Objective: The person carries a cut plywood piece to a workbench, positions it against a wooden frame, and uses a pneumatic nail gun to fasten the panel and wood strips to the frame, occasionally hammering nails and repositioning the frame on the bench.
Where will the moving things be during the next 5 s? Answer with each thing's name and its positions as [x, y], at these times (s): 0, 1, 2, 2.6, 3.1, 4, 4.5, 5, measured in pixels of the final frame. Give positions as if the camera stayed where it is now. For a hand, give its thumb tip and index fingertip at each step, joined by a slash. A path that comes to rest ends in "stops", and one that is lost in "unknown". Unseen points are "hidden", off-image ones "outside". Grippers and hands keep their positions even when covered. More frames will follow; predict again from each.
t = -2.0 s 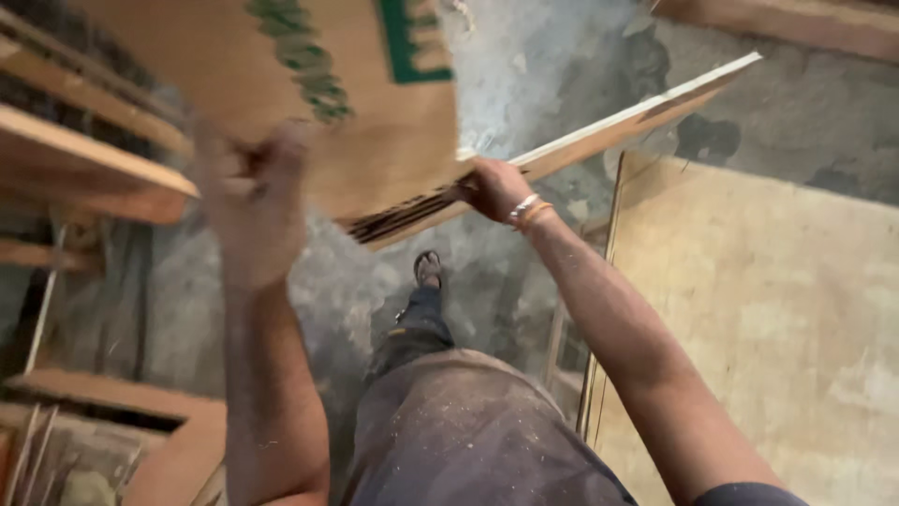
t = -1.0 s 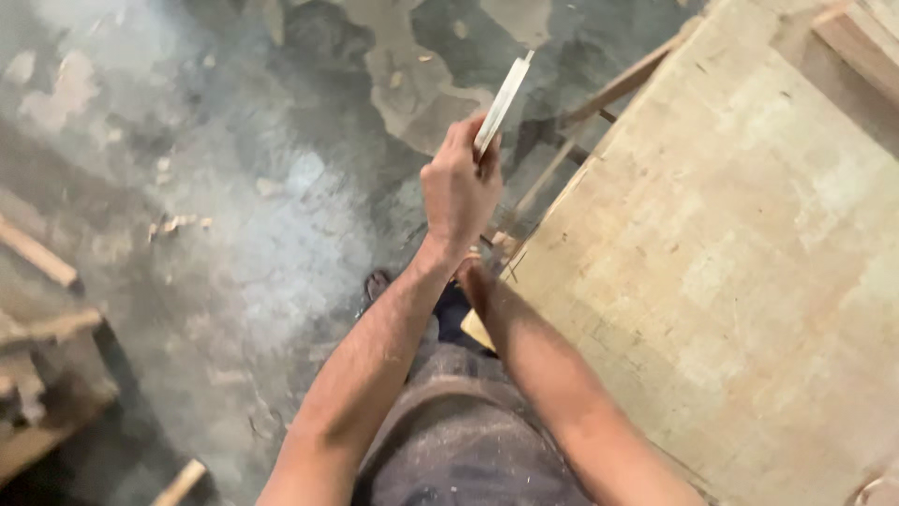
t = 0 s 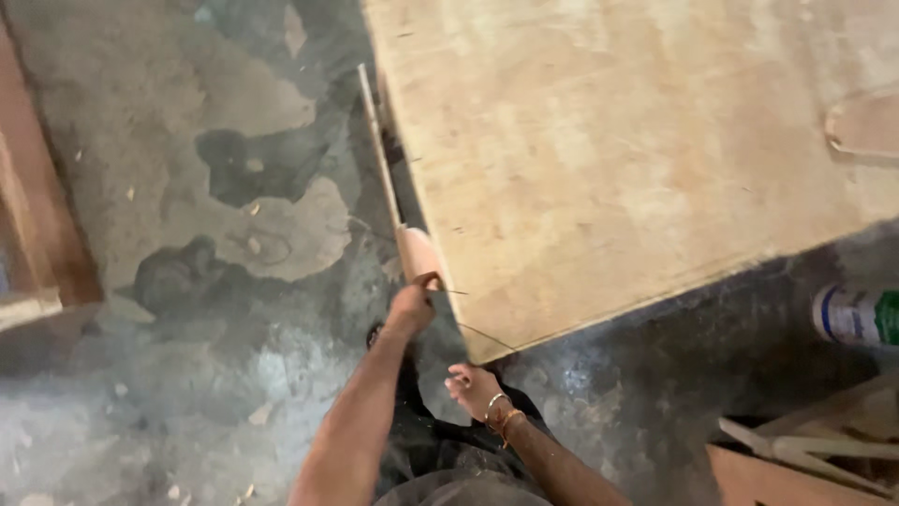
L-shaped cut plywood piece: [868, 126] [868, 126] [868, 126] [868, 126] [868, 126] [807, 160] [858, 129] outside
long wooden strip: [126, 45] outside hidden [804, 120] [765, 238] [790, 200] [822, 199] [832, 212]
left hand: [431, 286]/[439, 252] [817, 58]/[820, 52] outside [799, 131]/[783, 116] [751, 255]/[751, 242] [803, 141]/[760, 139] [847, 158]/[832, 146] [881, 220]/[871, 194]
right hand: [434, 375]/[437, 362] [814, 186]/[830, 155] outside outside [844, 235]/[841, 224] outside outside outside

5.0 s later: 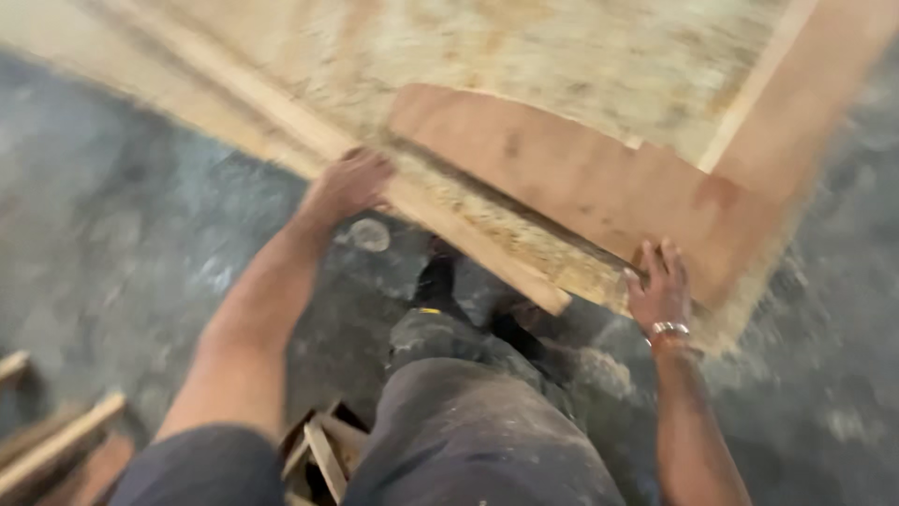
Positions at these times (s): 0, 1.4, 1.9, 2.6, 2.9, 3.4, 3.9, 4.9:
L-shaped cut plywood piece: [660, 211] [682, 191] stops
long wooden strip: [316, 141] [311, 149] [376, 159] hidden hidden hidden hidden [642, 313]
left hand: [387, 204]/[391, 171] [387, 189]/[377, 172] [476, 229]/[479, 204] [522, 464]/[532, 470] outside outside outside outside
right hand: [622, 275]/[637, 245] [597, 279]/[599, 261] [596, 274]/[619, 255] outside outside outside outside outside

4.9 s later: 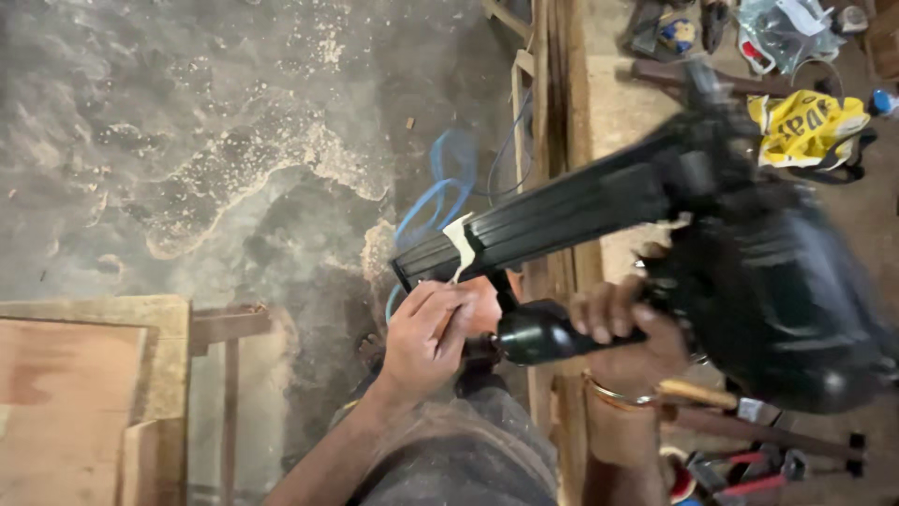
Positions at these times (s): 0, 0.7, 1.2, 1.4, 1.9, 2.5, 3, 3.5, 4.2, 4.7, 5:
black pneumatic nail gun: [688, 253] [493, 285] [502, 298] [533, 313] [679, 369] [794, 330] [684, 284] [616, 254] [617, 241] [637, 238] [642, 244]
silver strip of nails: [707, 236] [707, 236] [707, 236] [707, 236] [707, 236] [707, 236] [707, 236] [707, 236] [673, 236] [648, 236] [597, 249]
short silver strip of nails: hidden hidden hidden [461, 290] [645, 345] hidden hidden hidden hidden hidden hidden
left hand: [469, 304]/[469, 296] [417, 282]/[410, 252] [422, 309]/[408, 263] [450, 319]/[454, 280] [625, 359]/[641, 332] [726, 318]/[753, 294] [611, 313]/[614, 282] [564, 293]/[549, 265] [559, 291]/[542, 264] [584, 289]/[576, 262] [582, 290]/[575, 262]
right hand: [642, 309]/[630, 309] [471, 331]/[463, 300] [489, 333]/[482, 354] [517, 347]/[507, 369] [654, 399]/[637, 413] [775, 354]/[764, 367] [675, 317]/[660, 293] [617, 273]/[614, 284] [691, 243]/[682, 217] [649, 249]/[659, 228] [597, 270]/[606, 241]

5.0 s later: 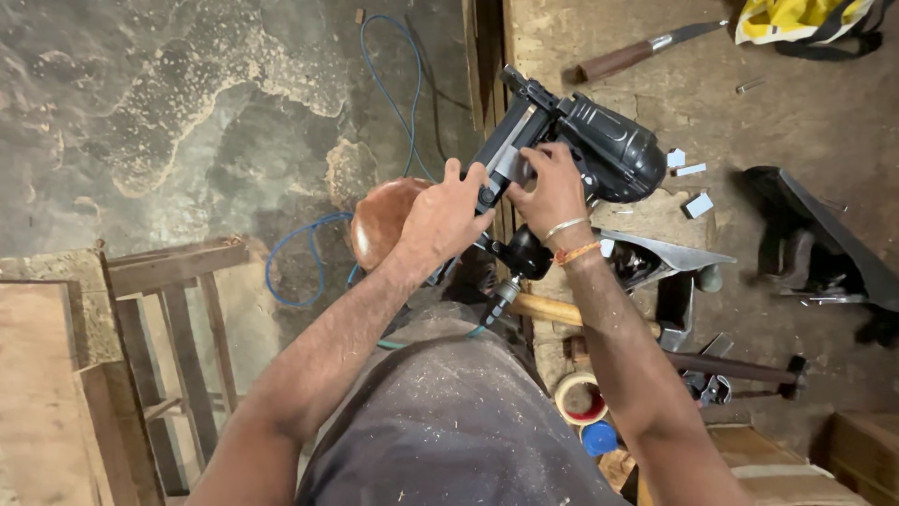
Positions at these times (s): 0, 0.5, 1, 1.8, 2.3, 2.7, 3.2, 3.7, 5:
black pneumatic nail gun: [555, 155] [551, 152] [539, 146] [372, 310] [354, 396] [371, 404] outside outside outside
silver strip of nails: [511, 163] [505, 150] [488, 123] hidden hidden hidden hidden outside hidden
left hand: [489, 213]/[478, 182] [494, 209]/[481, 176] [486, 181]/[465, 140] [333, 274]/[342, 233] [337, 356]/[364, 330] [385, 368]/[423, 352] [301, 501]/outside outside outside
right hand: [513, 187]/[524, 152] [582, 182]/[590, 173] [550, 159]/[548, 178] [353, 326]/[344, 318] [320, 383]/[305, 374] [341, 382]/[337, 366] outside outside outside

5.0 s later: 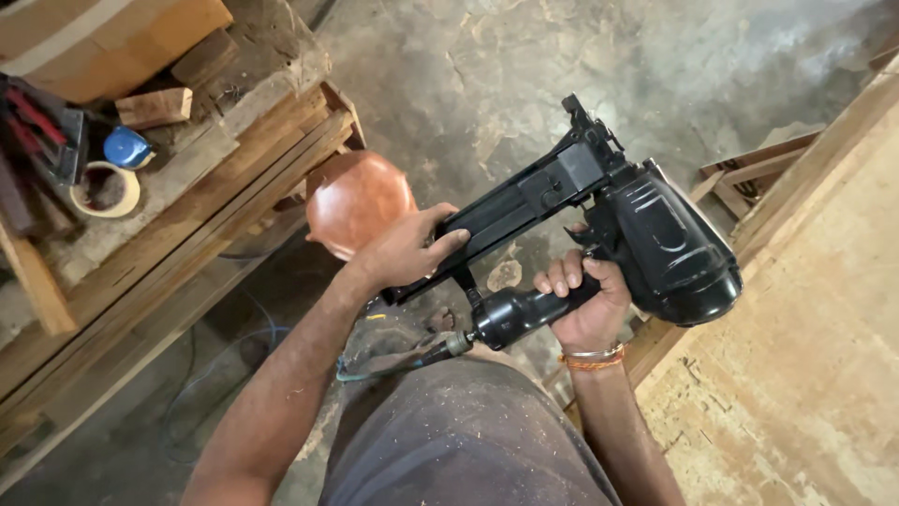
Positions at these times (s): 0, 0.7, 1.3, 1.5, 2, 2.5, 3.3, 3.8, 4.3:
black pneumatic nail gun: [597, 225] [575, 111] outside outside outside outside outside outside [349, 205]
left hand: [464, 235]/[461, 221] [447, 146]/[440, 135] [480, 71]/[463, 72] [505, 57]/[488, 64] [521, 35]/[505, 41] outside outside outside [485, 274]/[482, 318]
right hand: [593, 264]/[576, 232] [570, 166]/[557, 164] [596, 56]/[572, 45] [622, 38]/[595, 26] [639, 21]/[613, 8] outside outside outside [353, 183]/[373, 183]

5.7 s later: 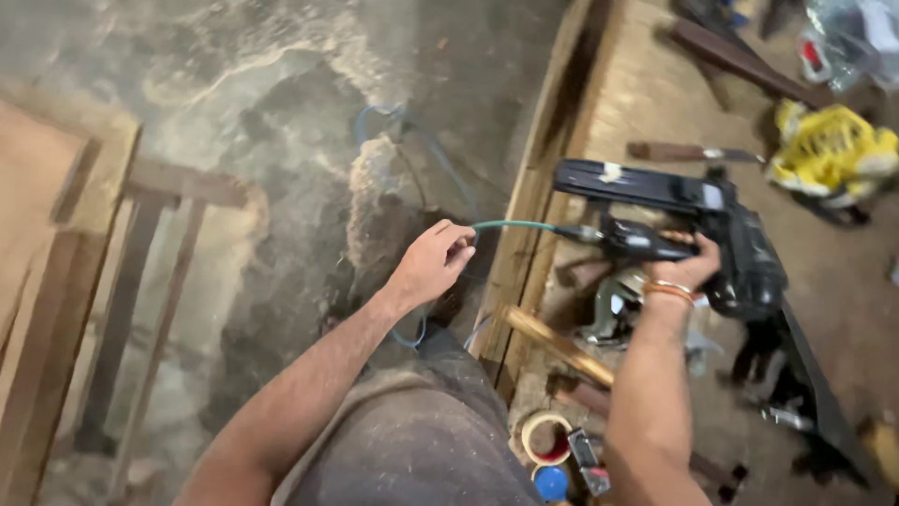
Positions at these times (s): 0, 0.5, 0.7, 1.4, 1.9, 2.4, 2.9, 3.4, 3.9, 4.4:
L-shaped cut plywood piece: [31, 183] [31, 183] [31, 183] [112, 211] [105, 217] [21, 226] outside outside [1, 111] [3, 131]
long wooden strip: [39, 365] [39, 365] [39, 365] [39, 365] [39, 365] [39, 365] [39, 365] outside outside outside
black pneumatic nail gun: [688, 232] [636, 193] [636, 193] hidden hidden hidden hidden hidden hidden hidden
left hand: [470, 253]/[471, 236] [320, 219]/[318, 214] [130, 247]/[121, 242] [17, 352]/[63, 348] outside outside outside [88, 239]/[67, 234] [141, 219]/[103, 235] [127, 221]/[101, 235]
right hand: [706, 226]/[699, 235] [398, 193]/[401, 176] [205, 235]/[192, 217] [79, 198]/[58, 156] [103, 174]/[95, 115] [51, 178]/[62, 131] outside outside outside outside

